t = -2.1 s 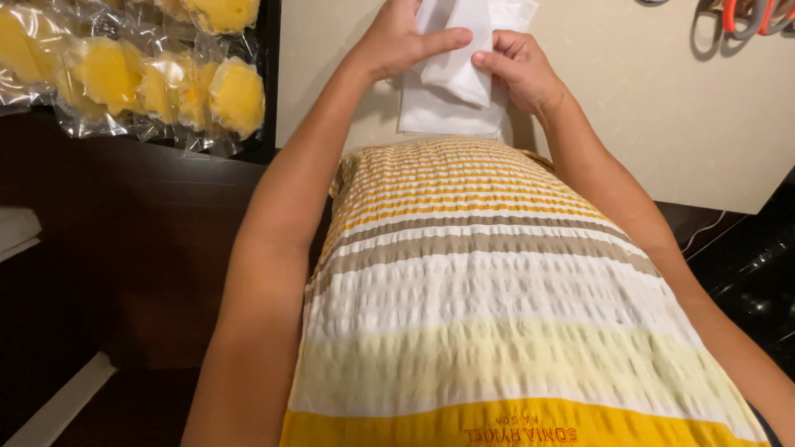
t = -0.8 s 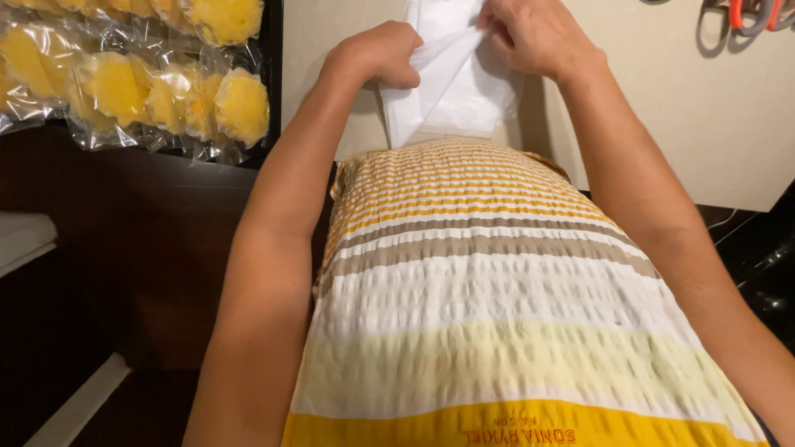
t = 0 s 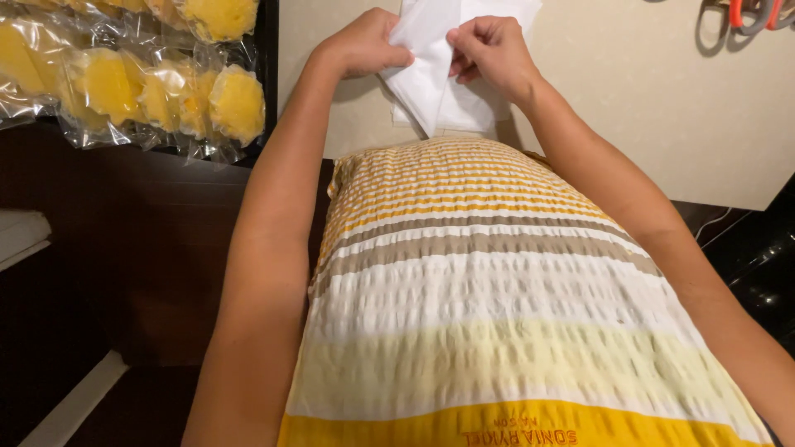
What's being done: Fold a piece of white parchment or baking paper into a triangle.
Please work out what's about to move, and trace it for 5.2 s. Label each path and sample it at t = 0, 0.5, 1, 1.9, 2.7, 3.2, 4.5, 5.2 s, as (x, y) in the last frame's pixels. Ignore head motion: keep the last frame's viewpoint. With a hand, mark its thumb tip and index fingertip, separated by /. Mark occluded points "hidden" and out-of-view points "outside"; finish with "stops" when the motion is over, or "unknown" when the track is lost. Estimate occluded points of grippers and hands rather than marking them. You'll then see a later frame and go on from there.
white parchment paper piece: (425, 62) (427, 60) (422, 58) (436, 57) (435, 47) (434, 48) (438, 56) (437, 44)
left hand: (410, 61)/(411, 50) (408, 65)/(405, 52) (408, 56)/(411, 48) (399, 25)/(406, 25) (438, 19)/(430, 11) (441, 7)/(441, 15) (417, 44)/(426, 47) (449, 48)/(428, 1)
right hand: (450, 38)/(451, 43) outside (439, 57)/(446, 61) (472, 33)/(454, 27) (452, 43)/(455, 22) (457, 38)/(452, 41) (476, 33)/(469, 32) (458, 36)/(456, 32)

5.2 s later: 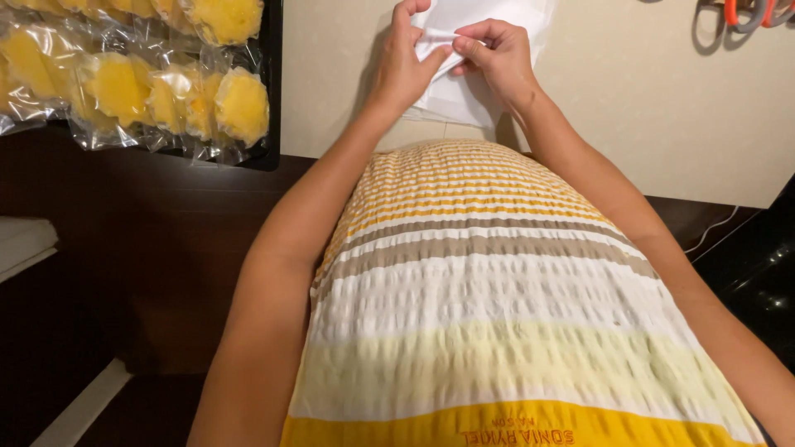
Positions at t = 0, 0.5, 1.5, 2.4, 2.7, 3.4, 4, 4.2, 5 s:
white parchment paper sheets: (470, 67) (470, 67) (470, 67) (470, 67) (470, 67) (462, 28) (465, 59) (461, 30) outside
left hand: (449, 51)/(428, 5) (444, 74)/(454, 55) (447, 35)/(459, 10) outside unknown
right hand: (458, 39)/(456, 36) (464, 34)/(460, 28) (469, 26)/(460, 28) (475, 28)/(456, 20) (464, 20)/(451, 21) outside (465, 46)/outside (483, 25)/outside outside

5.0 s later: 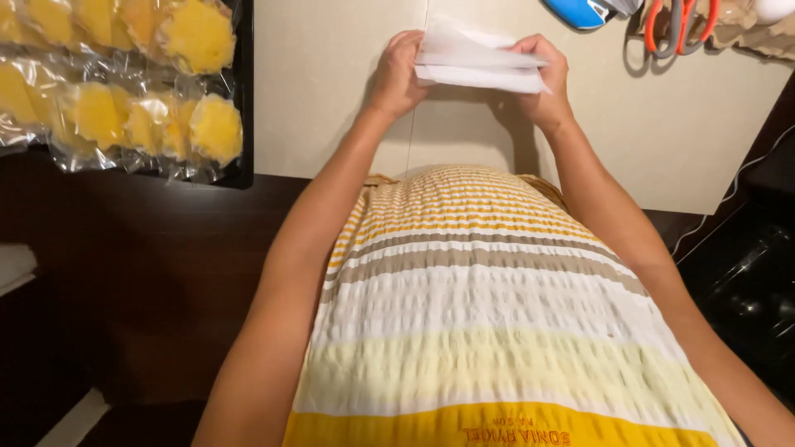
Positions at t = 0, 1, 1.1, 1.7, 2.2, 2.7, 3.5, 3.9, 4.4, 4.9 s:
white parchment paper sheets: (478, 62) (497, 88) (496, 93) (485, 101) (482, 101) (475, 94) (482, 89) (477, 91) (479, 65) (478, 78)
left hand: (433, 68)/(445, 42) (440, 77)/(437, 82) (440, 80)/(433, 83) (426, 85)/(408, 67) (419, 80)/(406, 78) (430, 89)/(410, 58) (448, 100)/(442, 70) (444, 61)/(447, 54) (412, 42)/(428, 16) (449, 66)/(433, 55)
right hand: (501, 66)/(513, 53) (543, 81)/(540, 71) (540, 88)/(538, 77) (538, 101)/(538, 93) (526, 101)/(527, 92) (505, 88)/(507, 84) (507, 89)/(508, 60) (503, 87)/(503, 60) (515, 58)/(517, 36) (504, 73)/(516, 50)

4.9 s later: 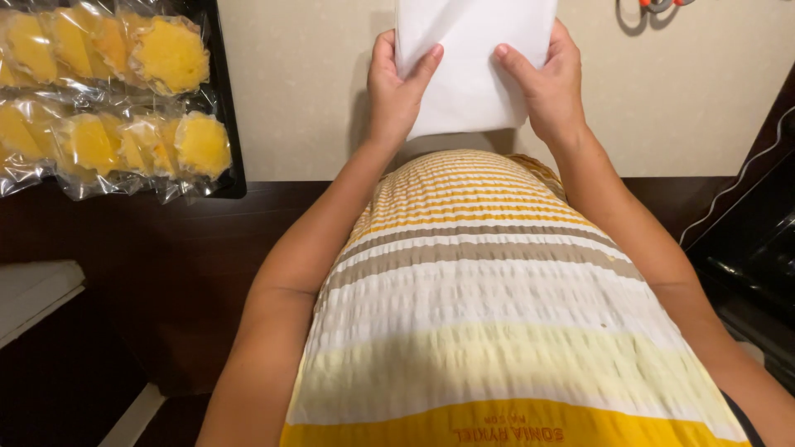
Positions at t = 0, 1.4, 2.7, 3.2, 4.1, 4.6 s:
white parchment paper sheets: (470, 60) (453, 48) (464, 52) (471, 53) (459, 58) (456, 57)
left hand: (439, 50)/(421, 39) (414, 60)/(420, 37) (396, 53)/(406, 29) (419, 74)/(423, 42) (408, 64)/(403, 46) (417, 116)/(435, 76)
right hand: (497, 51)/(509, 23) (546, 32)/(517, 8) (527, 35)/(522, 33) (533, 33)/(533, 30) (511, 41)/(505, 34) (496, 51)/(490, 50)

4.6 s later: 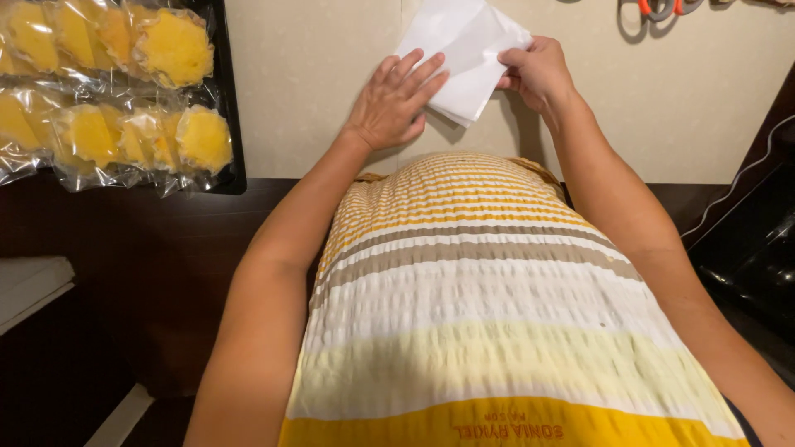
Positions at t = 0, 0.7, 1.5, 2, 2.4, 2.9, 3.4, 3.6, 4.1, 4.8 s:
white parchment paper sheets: (460, 57) (450, 63) (446, 47) (451, 45) (458, 52) (474, 71) (451, 87) (450, 69) (446, 67) (441, 72)
left hand: (420, 115)/(439, 75) (414, 84)/(422, 78) (409, 60)/(404, 55) (410, 57)/(404, 51) (426, 78)/(409, 52) (434, 79)/(450, 60) (421, 112)/(430, 104) (423, 103)/(416, 101) (423, 91)/(409, 95) (427, 95)/(411, 98)
right hand: (499, 52)/(494, 51) (493, 95)/(478, 64) (486, 41)/(492, 26) (471, 117)/(480, 63) (459, 87)/(450, 71) (483, 72)/(483, 63) (479, 110)/(466, 104) (474, 89)/(473, 85) (461, 49)/(481, 64) (444, 88)/(451, 27)

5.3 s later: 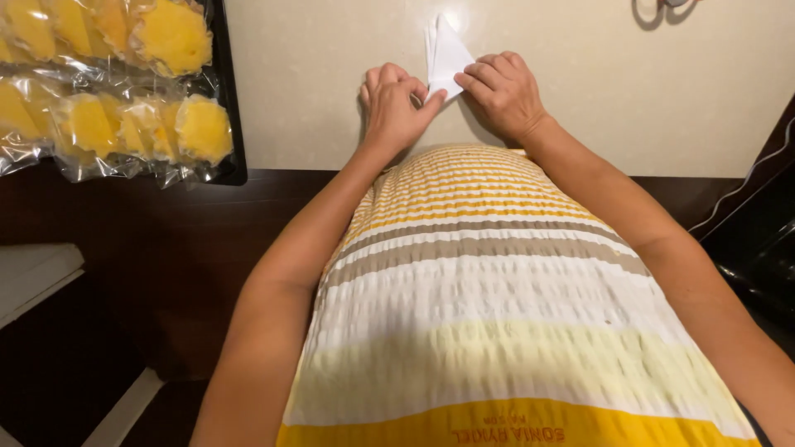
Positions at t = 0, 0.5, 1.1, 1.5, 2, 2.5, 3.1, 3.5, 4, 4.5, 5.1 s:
white parchment paper sheets: (446, 60) (448, 89) (442, 74) (439, 73) (437, 75) (439, 76) (438, 77) (437, 76) (443, 69) (435, 72) (463, 50)
left hand: (439, 101)/(421, 97) (439, 111)/(446, 98) (445, 98)/(431, 103) (439, 93)/(427, 97) (435, 92)/(424, 93) (434, 68)/(416, 69) (431, 56)/(416, 56) (433, 54)/(418, 54) (431, 53)/(418, 44) (425, 60)/(421, 53) (467, 59)/(463, 40)
right hand: (463, 94)/(457, 76) (470, 100)/(461, 91) (462, 93)/(470, 80) (464, 89)/(472, 76) (463, 87)/(472, 78) (457, 82)/(467, 76) (453, 77)/(475, 75) (456, 86)/(458, 65) (461, 83)/(461, 69) (454, 82)/(456, 70) (482, 49)/(481, 37)

